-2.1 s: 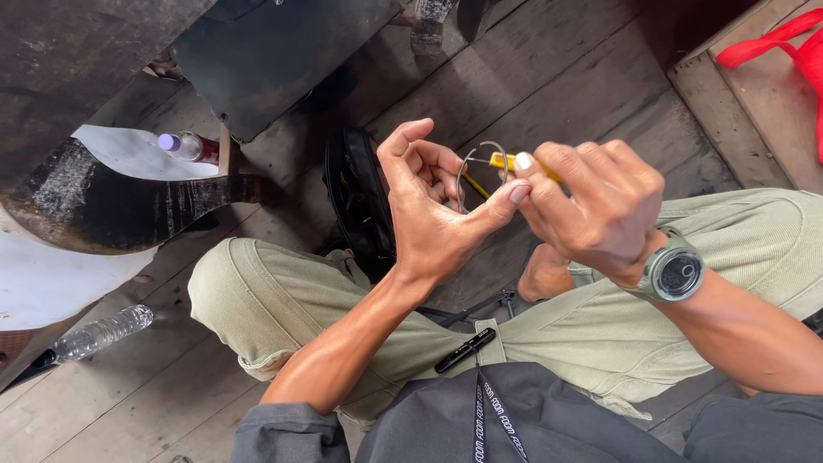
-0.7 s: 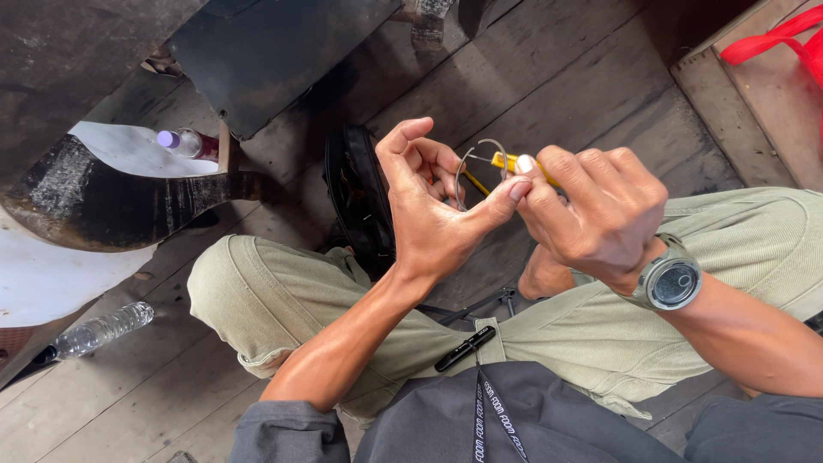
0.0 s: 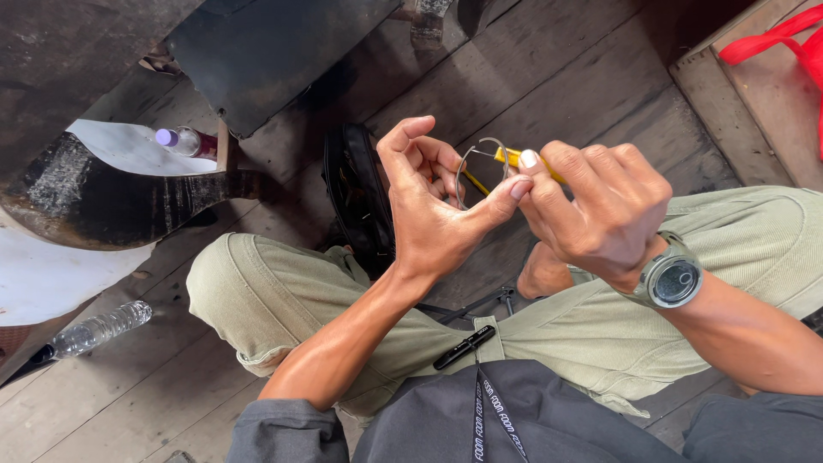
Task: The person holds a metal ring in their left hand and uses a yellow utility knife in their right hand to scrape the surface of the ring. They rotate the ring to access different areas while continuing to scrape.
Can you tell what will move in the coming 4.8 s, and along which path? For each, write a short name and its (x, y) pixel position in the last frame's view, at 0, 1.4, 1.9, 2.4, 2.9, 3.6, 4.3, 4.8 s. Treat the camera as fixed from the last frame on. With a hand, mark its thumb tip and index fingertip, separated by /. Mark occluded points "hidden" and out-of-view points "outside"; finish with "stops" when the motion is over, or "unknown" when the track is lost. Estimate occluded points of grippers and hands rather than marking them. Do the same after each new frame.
open metal ring: (482, 174) (523, 170) (504, 159) (505, 154) (510, 160) stops
yellow utility knife: (550, 168) (602, 121) (592, 117) (593, 132) (585, 145) (577, 156) stops
left hand: (521, 184)/(435, 128) (531, 210)/(492, 149) (513, 192)/(490, 150) (517, 186)/(488, 149) (522, 194)/(492, 154) (521, 194)/(487, 156) (526, 201)/(489, 157) (528, 201)/(489, 154)
right hand: (525, 172)/(537, 171) (542, 137)/(545, 138) (583, 93)/(602, 82) (565, 132)/(583, 121) (553, 136)/(562, 139) (550, 147)/(552, 146) stops

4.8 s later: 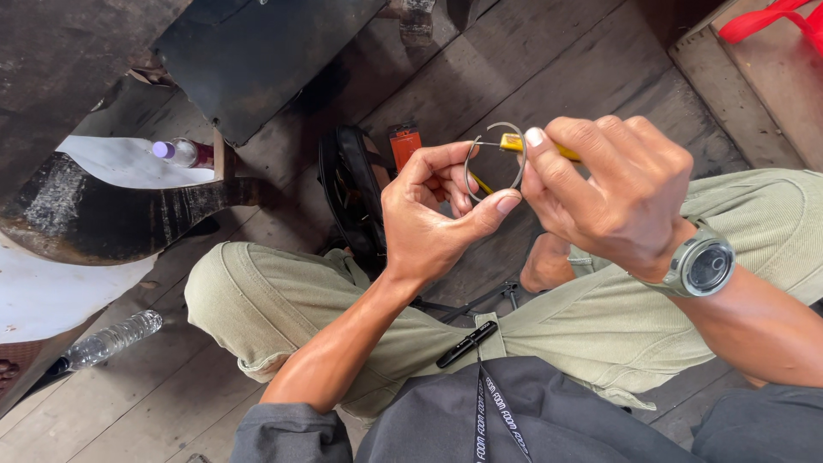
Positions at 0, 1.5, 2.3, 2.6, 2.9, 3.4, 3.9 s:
open metal ring: (495, 161) (476, 138) (470, 132) (481, 155) (478, 144) (484, 147) (482, 149)
yellow utility knife: (563, 150) (593, 132) (622, 132) (634, 177) (613, 188) (591, 207) (573, 221)
left hand: (513, 198)/(472, 152) (474, 177)/(470, 133) (464, 170)/(466, 136) (488, 193)/(468, 156) (465, 181)/(472, 157) (471, 180)/(472, 165) (472, 183)/(469, 165)
right hand: (536, 144)/(537, 144) (588, 157)/(599, 94) (590, 168)/(574, 110) (595, 158)/(601, 120) (547, 187)/(563, 153) (521, 190)/(536, 163) (517, 195)/(525, 173)

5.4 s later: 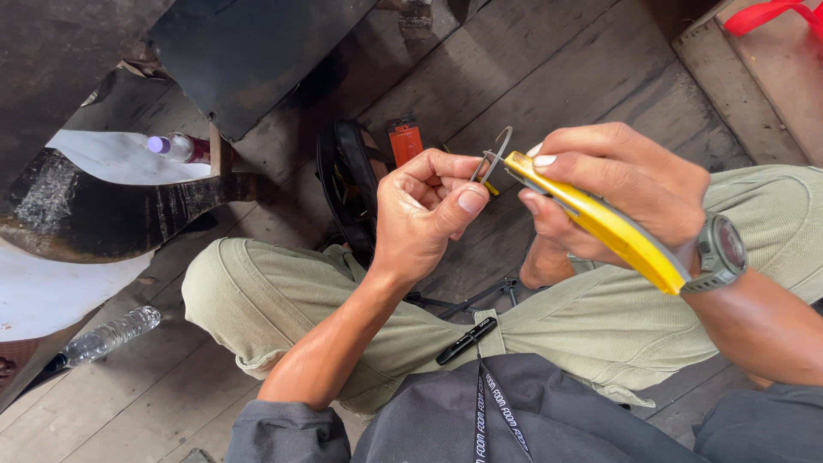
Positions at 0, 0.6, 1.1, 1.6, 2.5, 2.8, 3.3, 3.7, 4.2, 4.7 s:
open metal ring: (491, 157) (493, 164) (493, 165) (493, 166) (494, 169) (492, 169) (495, 170) stops
yellow utility knife: (594, 219) (597, 224) (593, 233) (585, 241) (584, 248) (579, 251) (586, 250) (583, 253) stops
right hand: (526, 196)/(539, 165) (530, 200)/(544, 173) (536, 202)/(543, 177) (527, 212)/(537, 187) (529, 218)/(541, 192) (521, 227)/(536, 200) (529, 222)/(540, 195) (524, 227)/(538, 199) stops

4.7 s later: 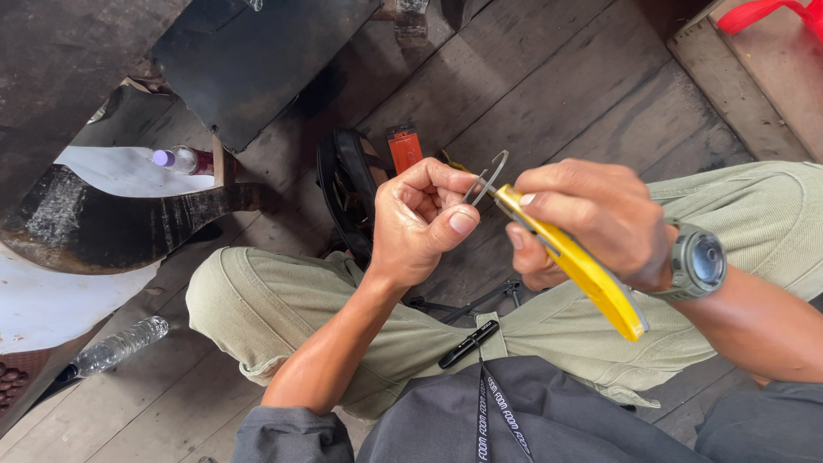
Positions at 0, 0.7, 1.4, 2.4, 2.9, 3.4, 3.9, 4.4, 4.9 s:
open metal ring: (486, 177) (488, 179) (491, 177) (504, 173) (521, 188) (515, 181) (498, 177) stops
yellow utility knife: (571, 256) (573, 261) (604, 254) (624, 235) (608, 201) (665, 181) (610, 225) (593, 240) (593, 243)
left hand: (474, 208)/(471, 187) (476, 209)/(472, 187) (477, 211)/(483, 173) (493, 218)/(491, 158) (500, 223)/(496, 143) (493, 224)/(468, 119) (483, 218)/(449, 116) stops
right hand: (517, 229)/(524, 204) (518, 233)/(531, 208) (536, 221)/(562, 204) (562, 206)/(556, 179) (559, 163)/(537, 152) (613, 142)/(597, 107) (547, 199)/(560, 183) (541, 206)/(545, 193) (542, 207)/(548, 197)

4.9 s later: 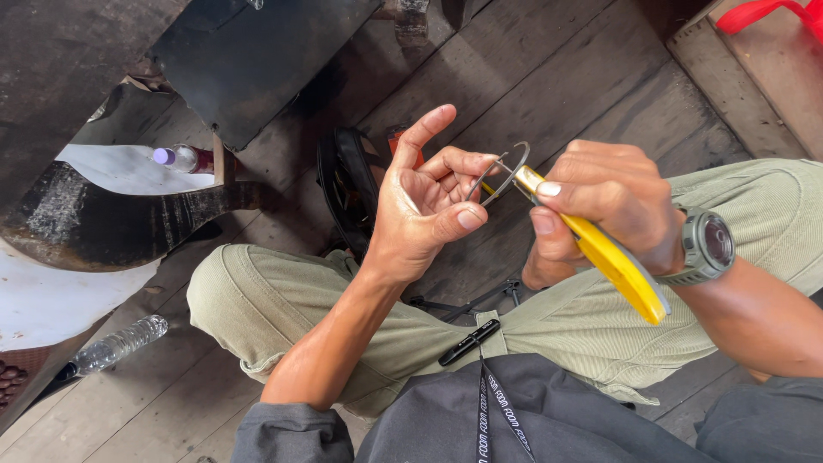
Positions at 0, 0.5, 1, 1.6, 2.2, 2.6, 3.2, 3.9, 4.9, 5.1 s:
yellow utility knife: (593, 239) (589, 243) (593, 243) (577, 255) (578, 249) (574, 258) (632, 232) (597, 249) stops
left hand: (483, 213)/(450, 112) (478, 214)/(451, 114) (480, 214)/(453, 113) (476, 217)/(456, 114) (474, 214)/(455, 112) (476, 218)/(453, 114) (469, 225)/(446, 109) (481, 227)/(457, 115) stops
right hand: (541, 204)/(547, 193) (540, 211)/(546, 196) (544, 206)/(549, 195) (527, 221)/(531, 209) (533, 216)/(537, 203) (522, 227)/(528, 214) (555, 194)/(592, 180) (531, 208)/(544, 197) (533, 209)/(544, 203) (530, 210)/(539, 204)

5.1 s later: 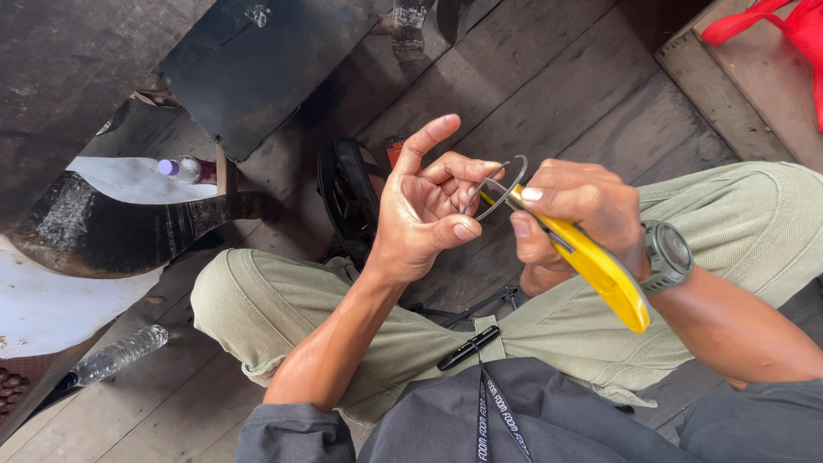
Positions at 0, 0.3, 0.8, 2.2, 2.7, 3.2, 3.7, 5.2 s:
right hand: (518, 209)/(526, 203) (523, 206)/(535, 203) (522, 206)/(534, 206) (509, 222)/(516, 214) (515, 215)/(526, 205) (527, 201)/(540, 200) (524, 200)/(537, 189) (510, 220)/(520, 211)

